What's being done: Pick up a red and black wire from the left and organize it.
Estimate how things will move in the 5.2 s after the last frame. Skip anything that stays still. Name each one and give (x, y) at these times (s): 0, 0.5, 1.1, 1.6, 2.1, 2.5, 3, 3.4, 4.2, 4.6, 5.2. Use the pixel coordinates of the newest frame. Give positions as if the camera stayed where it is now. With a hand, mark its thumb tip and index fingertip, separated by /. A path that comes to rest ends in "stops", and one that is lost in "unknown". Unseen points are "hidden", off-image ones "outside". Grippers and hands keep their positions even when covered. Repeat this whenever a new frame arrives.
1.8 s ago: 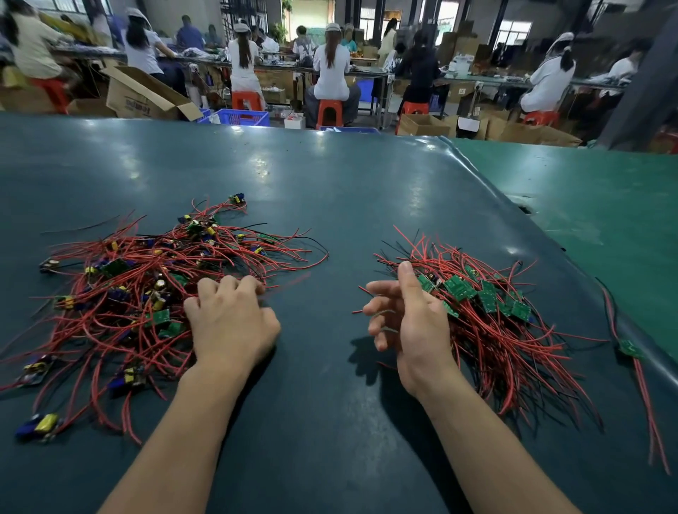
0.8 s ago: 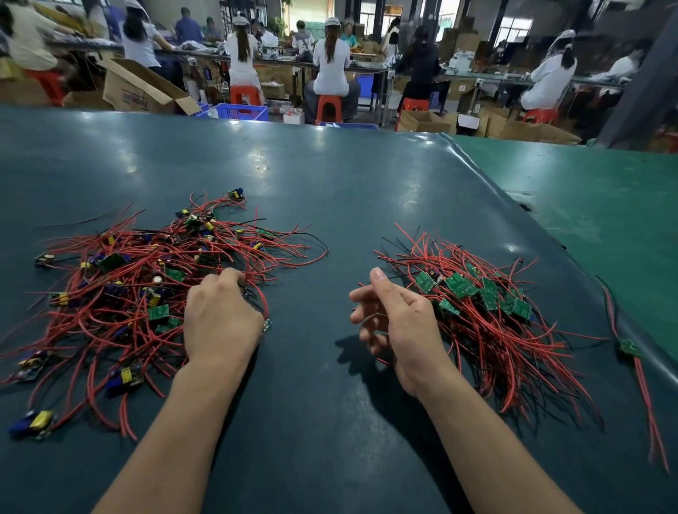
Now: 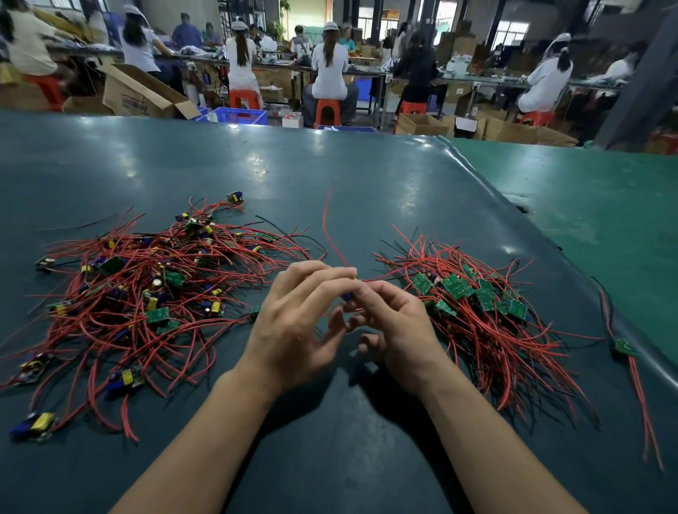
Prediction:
small circuit board with red and black wires: (349, 295) (378, 270) (350, 296) (351, 288) (348, 286) (331, 278) (354, 301) (333, 282) (288, 263) (341, 298) (342, 299)
left hand: (340, 305)/(353, 281) (341, 323)/(332, 325) (341, 288)/(348, 286) (339, 284)/(343, 283) (338, 284)/(343, 286) (321, 273)/(330, 276) (346, 294)/(348, 297) (326, 280)/(331, 284) (283, 257)/(280, 263) (355, 302)/(340, 283) (365, 306)/(339, 290)
right hand: (352, 286)/(346, 292) (383, 275)/(377, 257) (344, 307)/(350, 289) (368, 278)/(365, 287) (381, 272)/(370, 283) (445, 252)/(426, 265) (446, 265)/(444, 294) (413, 258)/(374, 277) (441, 259)/(425, 264) (352, 287)/(347, 278) (373, 276)/(371, 279)

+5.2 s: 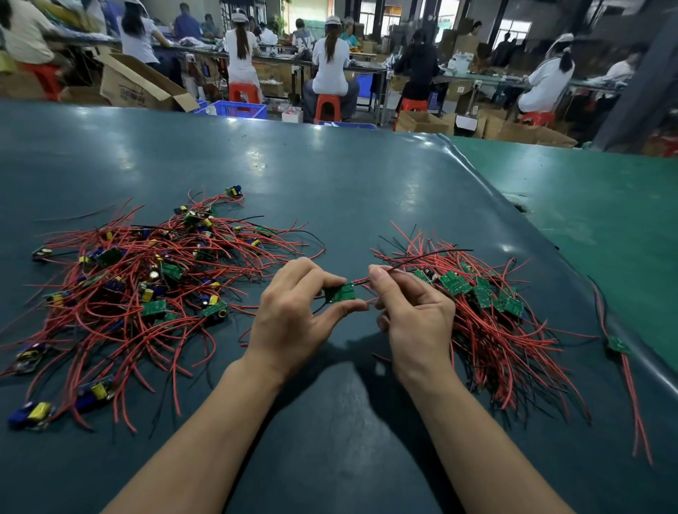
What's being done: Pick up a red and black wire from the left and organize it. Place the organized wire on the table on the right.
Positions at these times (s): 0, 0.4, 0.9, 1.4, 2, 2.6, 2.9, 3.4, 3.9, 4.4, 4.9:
small circuit board with red and black wires: (340, 294) (335, 296) (291, 269) (363, 278) (457, 282) stops
small circuit board with red and black wires: hidden hidden hidden hidden hidden hidden (248, 248) (321, 282) (320, 272) (306, 258) (347, 285)
left hand: (362, 301)/(337, 284) (357, 302)/(332, 284) (312, 272)/(291, 256) (321, 285)/(316, 269) (221, 277)/(192, 263) (202, 267)/(201, 259) (242, 262)/(251, 250) (376, 320)/(378, 300) (298, 249)/(328, 277) (299, 257)/(301, 251) (347, 293)/(346, 282)
right hand: (371, 271)/(370, 275) (428, 255)/(407, 262) (427, 251)/(402, 274) (369, 271)/(363, 297) (436, 262)/(414, 275) (366, 283)/(356, 303) (363, 285)/(355, 303) (346, 312)/(337, 294) (394, 274)/(374, 273) (364, 278)/(348, 272) (357, 282)/(353, 278)

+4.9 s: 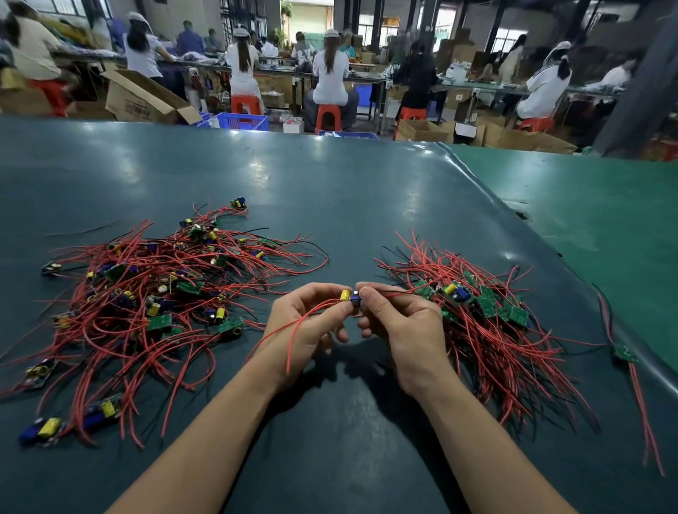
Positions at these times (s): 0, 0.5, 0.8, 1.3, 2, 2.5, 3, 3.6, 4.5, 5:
small circuit board with red and black wires: (351, 297) (355, 304) (343, 296) (286, 260) (343, 338) (362, 311) (352, 318) (346, 294) (414, 265) (468, 273)
left hand: (351, 305)/(350, 294) (360, 318)/(353, 306) (343, 315)/(342, 304) (281, 262)/(280, 264) (353, 311)/(358, 314) (361, 318)/(365, 308) (353, 328)/(347, 326) (334, 293)/(356, 288) (295, 276)/(294, 288) (263, 317)/(281, 297)
right hand: (361, 294)/(356, 290) (374, 282)/(371, 295) (426, 265)/(418, 274) (414, 271)/(405, 282) (363, 295)/(345, 299) (373, 285)/(365, 294) (405, 267)/(397, 286) (350, 302)/(343, 344) (421, 265)/(418, 263) (453, 272)/(450, 274)

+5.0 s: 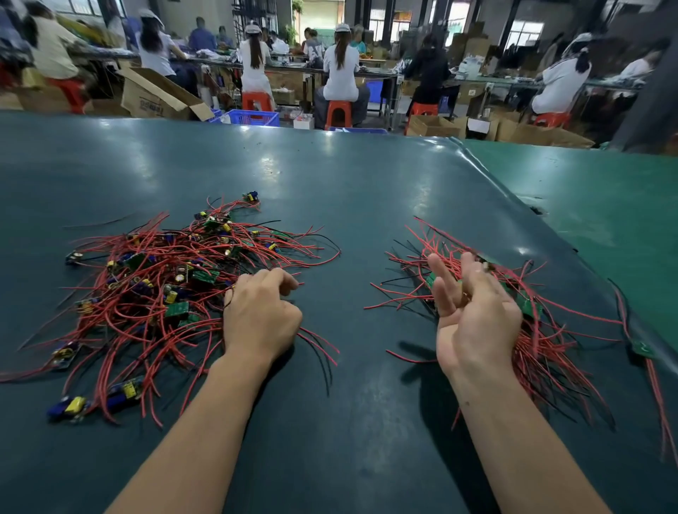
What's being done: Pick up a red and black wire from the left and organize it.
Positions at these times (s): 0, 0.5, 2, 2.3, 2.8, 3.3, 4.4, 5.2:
small circuit board with red and black wires: (482, 265) (523, 305) stops
small circuit board with red and black wires: hidden (314, 316) (363, 312) (358, 312) (363, 313) (362, 316) (361, 293) (348, 283)
left hand: (277, 306)/(294, 288) (296, 324)/(332, 300) (372, 317)/(368, 299) (369, 314)/(362, 303) (371, 317)/(351, 319) (367, 322)/(348, 322) (375, 305)/(367, 281) (359, 290)/(355, 276)
right hand: (468, 263)/(464, 265) (418, 272)/(410, 266) (373, 294)/(379, 298) (394, 274)/(406, 283) (424, 265)/(430, 258) (451, 263)/(452, 256) (378, 279)/(371, 281) (466, 254)/(457, 264)

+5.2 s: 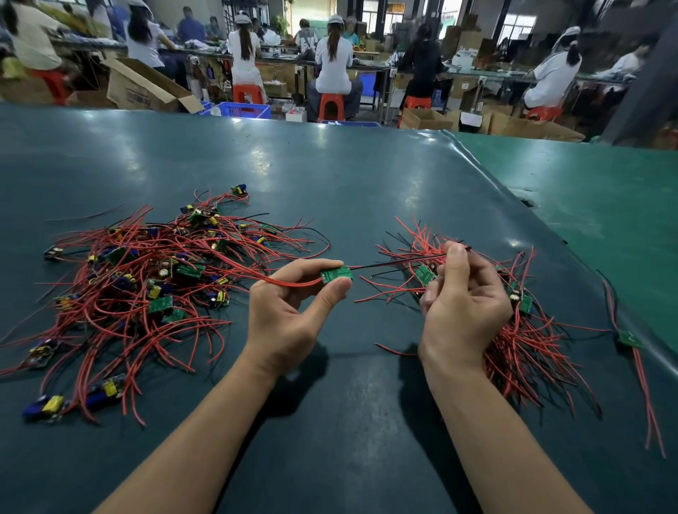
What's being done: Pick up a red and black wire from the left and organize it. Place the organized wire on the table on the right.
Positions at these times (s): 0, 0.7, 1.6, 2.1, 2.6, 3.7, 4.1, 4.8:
small circuit board with red and black wires: (336, 276) (337, 282) (449, 252) (511, 285) stops
small circuit board with red and black wires: hidden hidden hidden hidden hidden (353, 281) (356, 279) (369, 273)
left hand: (347, 282)/(342, 268) (331, 272)/(354, 276) (246, 247)/(283, 256) (278, 265)/(271, 257) (218, 269)/(215, 267) (339, 285)/(325, 287) (365, 319)/(370, 313) (292, 250)/(297, 289)
right hand: (456, 245)/(447, 256) (344, 283)/(332, 306) (438, 250)/(427, 273) (371, 274)/(360, 298) (362, 280)/(351, 307) (398, 258)/(374, 275) (407, 256)/(389, 270) (424, 251)/(407, 263)

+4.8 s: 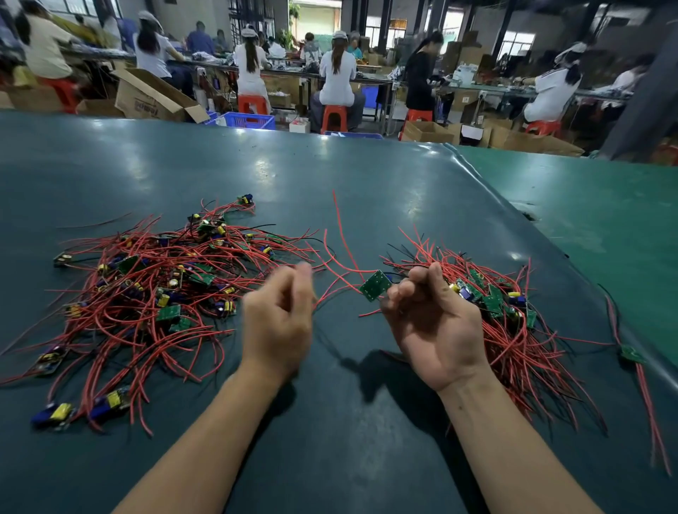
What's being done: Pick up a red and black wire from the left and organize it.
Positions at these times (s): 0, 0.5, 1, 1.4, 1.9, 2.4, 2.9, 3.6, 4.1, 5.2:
small circuit board with red and black wires: (375, 285) (374, 290) (350, 291) (349, 301) (350, 293) (352, 296) (340, 290) (329, 289) (330, 287) (288, 272)
left hand: (299, 261)/(303, 300) (313, 265)/(336, 302) (349, 299)/(346, 294) (350, 292)/(349, 300) (338, 290)/(332, 288) (361, 307)/(350, 298) (348, 298)/(329, 297) (334, 298)/(308, 298) (333, 294)/(322, 288) (281, 248)/(296, 257)
right hand: (429, 263)/(412, 276) (425, 265)/(410, 280) (350, 301)/(351, 283) (354, 298)/(353, 296) (357, 297)/(368, 294) (366, 290)/(356, 295) (389, 277)/(373, 283) (414, 278)/(408, 260) (430, 276)/(422, 264) (340, 313)/(338, 314)

